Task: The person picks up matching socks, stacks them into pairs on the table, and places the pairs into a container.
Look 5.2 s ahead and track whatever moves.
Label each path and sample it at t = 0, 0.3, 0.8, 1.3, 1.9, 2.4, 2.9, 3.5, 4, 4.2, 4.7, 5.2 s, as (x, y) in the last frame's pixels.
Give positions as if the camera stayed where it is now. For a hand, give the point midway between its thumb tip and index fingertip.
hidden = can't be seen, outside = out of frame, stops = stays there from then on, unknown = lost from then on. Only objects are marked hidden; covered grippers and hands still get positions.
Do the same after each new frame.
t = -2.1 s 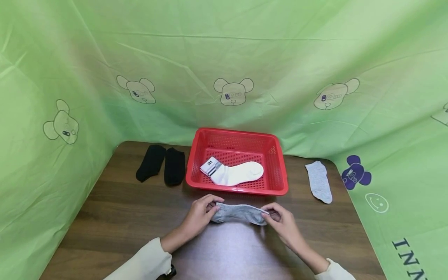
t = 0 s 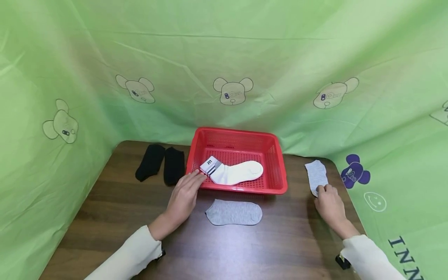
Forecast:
gray ankle sock: (317, 178) (318, 179) (315, 185) (306, 202) (293, 219) (288, 222) (283, 228) (287, 228) (281, 229) (271, 228) (242, 237) (237, 240)
left hand: (206, 184) (206, 187) (206, 187) (206, 187) (208, 187) (233, 212) (271, 234) (272, 234) (268, 231) (255, 229) (225, 234) (218, 237)
right hand: (326, 198) (329, 200) (320, 205) (299, 221) (279, 238) (278, 230) (307, 216) (310, 222) (302, 228) (294, 232) (268, 242) (263, 241)

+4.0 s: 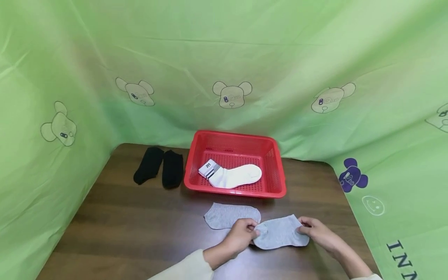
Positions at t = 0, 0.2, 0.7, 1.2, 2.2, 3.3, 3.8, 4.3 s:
gray ankle sock: (280, 233) (270, 231) (241, 241) (236, 243) (240, 241) (234, 242) (234, 237) (233, 225)
left hand: (267, 235) (254, 232) (224, 238) (217, 241) (224, 237) (239, 237) (230, 220) (215, 218)
right hand: (301, 232) (293, 235) (267, 246) (262, 245) (265, 241) (245, 234) (249, 252) (263, 227)

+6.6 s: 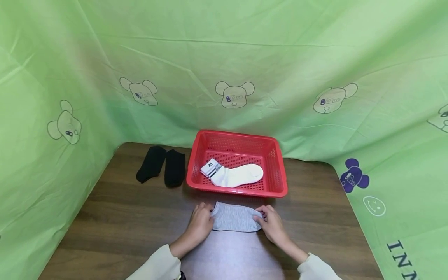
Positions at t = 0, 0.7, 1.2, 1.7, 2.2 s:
gray ankle sock: (235, 218) (236, 207) (233, 170) (234, 174) hidden
left hand: (217, 216) (216, 200) (215, 162) (214, 171) unknown
right hand: (259, 217) (265, 205) (264, 170) (258, 169) unknown

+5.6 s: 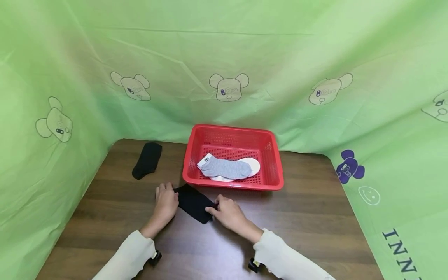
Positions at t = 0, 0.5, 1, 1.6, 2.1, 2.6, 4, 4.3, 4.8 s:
black ankle sock: (195, 203) (194, 204) (205, 202) (224, 201) (231, 202) (231, 199) stops
left hand: (177, 191) (177, 195) (189, 199) (205, 202) (215, 204) (213, 198) (153, 170) (151, 171) (151, 174)
right hand: (215, 208) (213, 212) (229, 203) (254, 202) (259, 197) (259, 198) (279, 187) (272, 188) (271, 189)

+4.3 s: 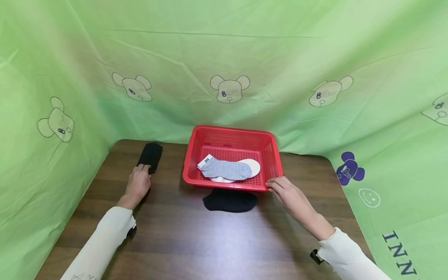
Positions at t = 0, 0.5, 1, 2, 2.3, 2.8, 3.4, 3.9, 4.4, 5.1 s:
black ankle sock: (149, 159) (150, 162) (156, 168) (175, 190) (176, 195) (176, 195) (175, 200) (210, 215) (230, 223) (233, 226)
left hand: (151, 172) (151, 175) (163, 184) (186, 194) (166, 177) (166, 179) (168, 194) (197, 210) (215, 219) (213, 219)
right hand: (272, 189) (271, 190) (272, 191) (258, 192) (216, 209) (188, 200) (193, 202) (232, 214) (254, 220) (256, 222)

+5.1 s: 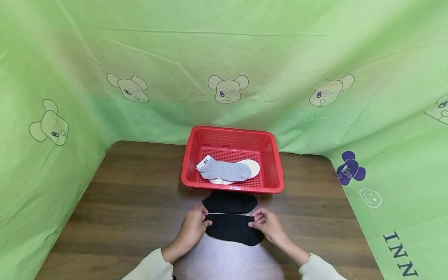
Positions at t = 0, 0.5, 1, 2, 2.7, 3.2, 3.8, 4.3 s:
black ankle sock: (232, 229) (236, 229) (243, 230) (230, 224) (226, 216) (227, 210) (231, 204) (232, 204)
left hand: (213, 222) (221, 219) (247, 223) (231, 214) (211, 209) (211, 206) (213, 199) (215, 198)
right hand: (256, 224) (257, 225) (252, 219) (241, 234) (257, 217) (256, 205) (259, 199) (259, 198)

